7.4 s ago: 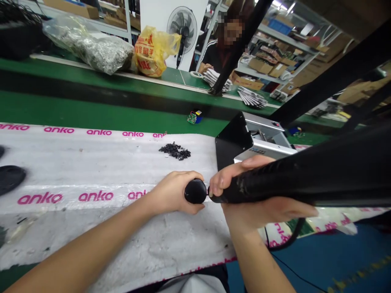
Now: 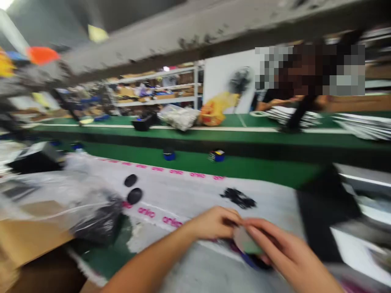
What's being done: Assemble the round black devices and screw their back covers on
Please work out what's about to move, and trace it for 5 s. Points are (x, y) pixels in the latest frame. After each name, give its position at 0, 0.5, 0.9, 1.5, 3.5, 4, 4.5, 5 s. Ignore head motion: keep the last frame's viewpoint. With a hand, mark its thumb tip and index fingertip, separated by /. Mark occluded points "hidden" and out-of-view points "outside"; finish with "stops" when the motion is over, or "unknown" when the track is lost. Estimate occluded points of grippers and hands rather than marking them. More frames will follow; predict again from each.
round black and blue device: (252, 251) (260, 253) (257, 250) (258, 244) hidden hidden (250, 235) (240, 221)
silver metal disc: (247, 239) (252, 233) (246, 228) (250, 223) hidden hidden hidden (254, 228)
left hand: (257, 241)/(247, 237) (252, 238)/(249, 236) (247, 230)/(246, 227) (236, 213)/(236, 208) unknown
right hand: (252, 231)/(241, 229) (263, 232)/(247, 221) (258, 245)/(243, 225) (258, 237)/(249, 221) unknown

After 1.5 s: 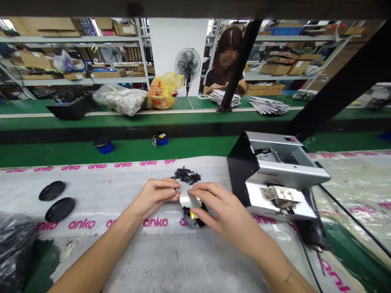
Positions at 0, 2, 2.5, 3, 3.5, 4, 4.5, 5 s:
round black and blue device: (195, 214) hidden hidden (192, 207) (185, 198) stops
silver metal disc: (189, 198) hidden hidden hidden (194, 200) (193, 200) (193, 206) (193, 203)

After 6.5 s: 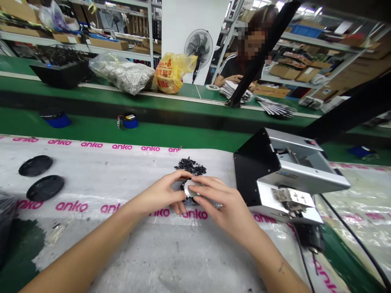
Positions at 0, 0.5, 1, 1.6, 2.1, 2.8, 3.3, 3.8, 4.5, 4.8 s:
round black and blue device: (190, 192) (191, 193) (191, 193) (189, 195) (190, 194) (206, 217) (210, 221) (208, 220) (205, 220) (204, 219)
silver metal disc: (191, 189) (192, 190) (190, 190) (189, 191) (191, 191) (208, 214) (210, 218) (208, 216) hidden hidden
round black back cover: (45, 188) (45, 188) (45, 188) (45, 188) (33, 199) (231, 226) (232, 224) (221, 221) (212, 215) (213, 216)
left hand: (189, 194)/(194, 179) (191, 197)/(195, 178) (191, 194)/(196, 178) (198, 192)/(195, 183) (197, 198)/(194, 180) (213, 217)/(206, 201) (220, 221)/(209, 206) (219, 221)/(211, 206) (201, 217)/(211, 206) (198, 215)/(211, 205)
right hand: (198, 195)/(188, 188) (198, 196)/(185, 191) (197, 195)/(184, 191) (199, 196)/(188, 179) outside (230, 240)/(221, 212) (223, 242)/(244, 213) (214, 242)/(224, 205) (206, 236)/(202, 201) (206, 237)/(201, 202)

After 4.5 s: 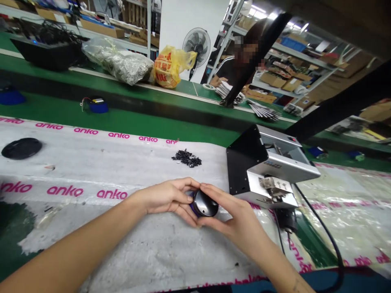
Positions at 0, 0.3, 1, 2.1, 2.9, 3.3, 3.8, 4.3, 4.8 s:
round black and blue device: (201, 203) (200, 202) (197, 201) (199, 201) (205, 204) (209, 201) (207, 205) (208, 205) (211, 204)
round black back cover: (206, 202) (206, 202) (208, 202) (209, 202) (200, 203) (195, 197) (190, 198) (189, 197) (190, 195)
left hand: (198, 200)/(207, 191) (195, 199)/(207, 191) (196, 202)/(205, 190) (192, 203)/(205, 192) (217, 201)/(207, 193) (214, 201)/(207, 187) (211, 211)/(215, 193) (221, 218)/(218, 195) (227, 221)/(218, 195)
right hand: (201, 218)/(199, 186) (201, 219)/(198, 187) (201, 215)/(197, 185) (200, 214)/(200, 187) (202, 222)/(208, 185) (207, 223)/(214, 185) (202, 214)/(207, 188) (203, 214)/(208, 192) (201, 214)/(209, 195)

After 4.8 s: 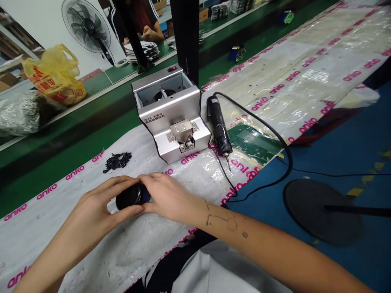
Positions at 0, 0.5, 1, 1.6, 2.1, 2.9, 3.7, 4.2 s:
black electric screwdriver: (219, 126) (219, 126) (219, 126) (218, 123) (285, 209) (235, 229) (203, 243) (258, 198)
left hand: (142, 205)/(140, 182) (143, 205)/(140, 183) (147, 208)/(141, 183) (147, 202)/(146, 188) (148, 211)/(149, 185) (149, 211)/(149, 185) (148, 211)/(150, 185) (145, 212)/(142, 181)
right hand: (136, 209)/(138, 186) (136, 208)/(137, 185) (150, 199)/(143, 188) (214, 136)/(220, 128) (189, 221)/(194, 199) (170, 231)/(171, 206) (164, 235)/(162, 221) (225, 219)/(207, 193)

